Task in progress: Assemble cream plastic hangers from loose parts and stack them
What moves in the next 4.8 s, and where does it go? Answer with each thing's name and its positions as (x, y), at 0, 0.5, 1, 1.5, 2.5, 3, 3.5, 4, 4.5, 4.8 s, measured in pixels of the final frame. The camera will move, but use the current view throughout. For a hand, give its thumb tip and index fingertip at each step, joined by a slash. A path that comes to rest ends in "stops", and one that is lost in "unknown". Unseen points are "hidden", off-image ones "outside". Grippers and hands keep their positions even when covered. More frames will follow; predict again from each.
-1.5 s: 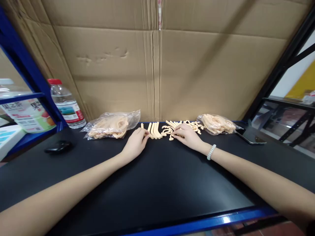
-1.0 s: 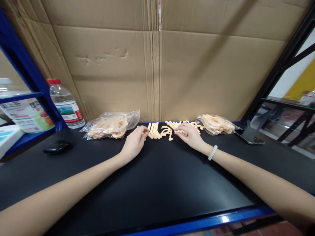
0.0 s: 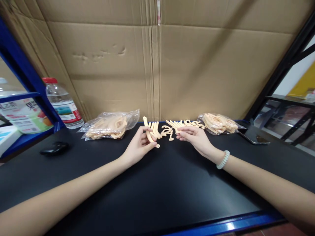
cream plastic hanger arm: (149, 134) (155, 141) (151, 145) (153, 154) (153, 153) (151, 152) (154, 142) (153, 142) stops
cream plastic hanger hook: (183, 130) (183, 135) (180, 137) (176, 141) (175, 142) (176, 141) (176, 141) (171, 140) stops
left hand: (158, 143)/(153, 131) (166, 153)/(160, 146) (165, 152)/(158, 151) (169, 155)/(162, 157) (168, 156)/(162, 158) (171, 157)/(162, 158) (167, 151)/(160, 144) (169, 155)/(160, 150) (168, 152)/(160, 147) (168, 153)/(159, 147)
right hand: (179, 133)/(178, 130) (177, 137)/(179, 135) (174, 144)/(174, 143) (172, 151)/(172, 152) (170, 151)/(173, 152) (168, 151)/(172, 151) (167, 150)/(170, 152) (171, 144)/(168, 141) (179, 136)/(172, 130) (177, 137)/(172, 138)

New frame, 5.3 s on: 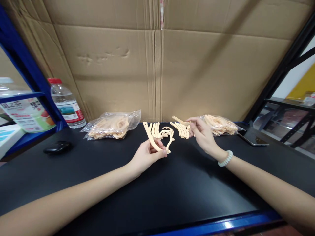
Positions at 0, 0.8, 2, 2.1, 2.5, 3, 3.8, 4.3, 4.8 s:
cream plastic hanger arm: (152, 141) (153, 141) (152, 145) (153, 145) (151, 144) (149, 142) (145, 138) (162, 153) (162, 158)
cream plastic hanger hook: (171, 138) (172, 138) (168, 145) (168, 145) (167, 144) (168, 137) (165, 133) (190, 142) (175, 143)
cream plastic hanger arm: (182, 122) (186, 124) (179, 138) (178, 142) (176, 140) (175, 137) (180, 146) (193, 157) (192, 155)
left hand: (170, 151)/(162, 146) (171, 152)/(162, 146) (172, 158)/(169, 155) (173, 158)/(169, 156) (172, 157)/(168, 154) (171, 155)/(168, 152) (166, 146)/(160, 145) (157, 151)/(156, 148) (154, 158)/(156, 161)
right hand: (190, 122)/(186, 122) (180, 138)/(180, 136) (172, 153)/(171, 152) (172, 154)/(172, 153) (172, 154)/(172, 154) (170, 154)/(172, 153) (187, 145)/(190, 142) (203, 155)/(205, 152) (202, 156)/(203, 156)

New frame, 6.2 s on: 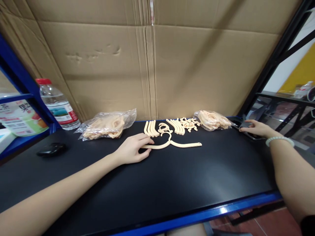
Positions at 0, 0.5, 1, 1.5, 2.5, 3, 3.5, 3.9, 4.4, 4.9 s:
cream plastic hanger hook: (169, 134) (170, 134) (171, 134) (173, 133) (174, 132) (175, 126) (175, 126) (174, 126) (174, 126) (171, 126)
smartphone: (251, 132) (237, 126) (249, 129) stops
left hand: (149, 149)/(154, 146) (149, 149)/(154, 146) (150, 148)/(154, 147) (151, 147)/(153, 148) (152, 145)/(152, 147) (152, 142)/(153, 145) (153, 141)/(153, 143) (152, 141)/(153, 143) stops
right hand: (240, 127)/(244, 123) (237, 107)/(232, 103) (187, 139)/(187, 139) (188, 143)/(193, 142) (192, 142)/(195, 142) (191, 140)/(194, 139) (191, 140)/(194, 138) (190, 140)/(193, 138) stops

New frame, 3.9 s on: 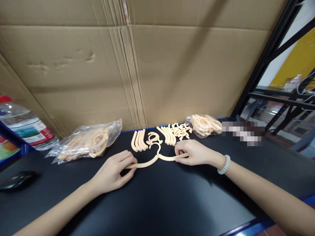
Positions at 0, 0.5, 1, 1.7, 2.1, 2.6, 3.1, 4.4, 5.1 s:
cream plastic hanger arm: (142, 165) (140, 166) (135, 168) stops
cream plastic hanger hook: (159, 146) (159, 147) (156, 147) (154, 150) stops
cream plastic hanger arm: (133, 141) (133, 141) (133, 141) (133, 141) (133, 141) (134, 140) (133, 141) (152, 152) (143, 161)
cream plastic hanger hook: hidden hidden hidden (148, 139) (148, 139) (148, 139) (147, 142) hidden (158, 155)
left hand: (134, 167)/(135, 169) (133, 168)/(135, 169) (131, 169)/(133, 170) (128, 162)/(131, 162) (125, 158)/(131, 154) (125, 156)/(134, 148) (124, 157)/(132, 153) (134, 164)/(137, 165) (143, 174)/(141, 170)
right hand: (179, 159)/(182, 157) (179, 159)/(181, 158) (176, 160)/(180, 159) (175, 161)/(178, 160) (178, 147)/(180, 150) (176, 146)/(176, 148) (150, 148)/(149, 146) (158, 156)/(156, 153) (153, 164)/(155, 160)

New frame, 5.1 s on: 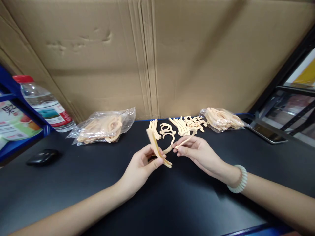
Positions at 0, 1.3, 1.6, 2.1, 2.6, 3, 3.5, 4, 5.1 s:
cream plastic hanger arm: (157, 149) (151, 163) (150, 163) (151, 158) (150, 157) (151, 160) (140, 158) stops
cream plastic hanger hook: (184, 140) (178, 142) (178, 142) (181, 142) (180, 142) (179, 142) (172, 140) (170, 142) (168, 142)
left hand: (166, 159)/(163, 155) (166, 163)/(162, 165) (167, 164)/(162, 166) (167, 162)/(161, 162) (166, 160)/(158, 161) (168, 163)/(159, 156) (167, 158)/(167, 153) (167, 159)/(166, 154) (169, 161)/(165, 156)
right hand: (177, 150)/(178, 147) (172, 158)/(173, 158) (171, 159)/(176, 159) (173, 158)/(175, 158) (171, 160)/(174, 160) (177, 146)/(178, 145) (184, 137)/(178, 135) (182, 135)/(179, 138) (186, 135)/(180, 137)

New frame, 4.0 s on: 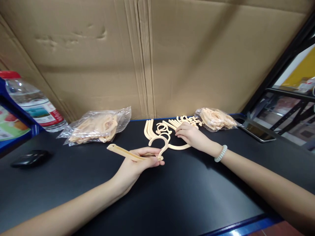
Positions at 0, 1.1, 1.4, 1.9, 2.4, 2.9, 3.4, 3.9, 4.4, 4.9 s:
cream plastic hanger arm: (134, 157) (134, 157) (134, 157) (133, 157) (136, 159) (138, 160) (139, 161) (137, 160) (137, 154) (143, 147)
cream plastic hanger hook: (165, 141) (163, 141) (163, 141) (155, 144) (151, 158) (152, 160) (152, 161) (154, 156) (161, 143) (169, 133)
cream plastic hanger arm: (172, 127) (172, 127) (176, 127) (171, 127) (172, 140) (170, 145) (168, 150) (168, 154) (171, 146) (184, 150)
left hand: (162, 158)/(162, 153) (164, 160)/(161, 155) (163, 160)/(160, 156) (162, 160)/(158, 158) (164, 165)/(162, 162) (165, 169)/(161, 165) (165, 172)/(162, 168) (164, 168)/(161, 166) (162, 159)/(158, 159) (144, 148)/(141, 144)
right hand: (177, 134)/(174, 138) (181, 134)/(176, 136) (181, 127)/(175, 129) (181, 134)/(179, 129) (165, 159)/(164, 153) (165, 160)/(163, 160) (165, 164)/(165, 165) (165, 168)/(164, 166) (163, 161)/(164, 157) (188, 149)/(191, 145)

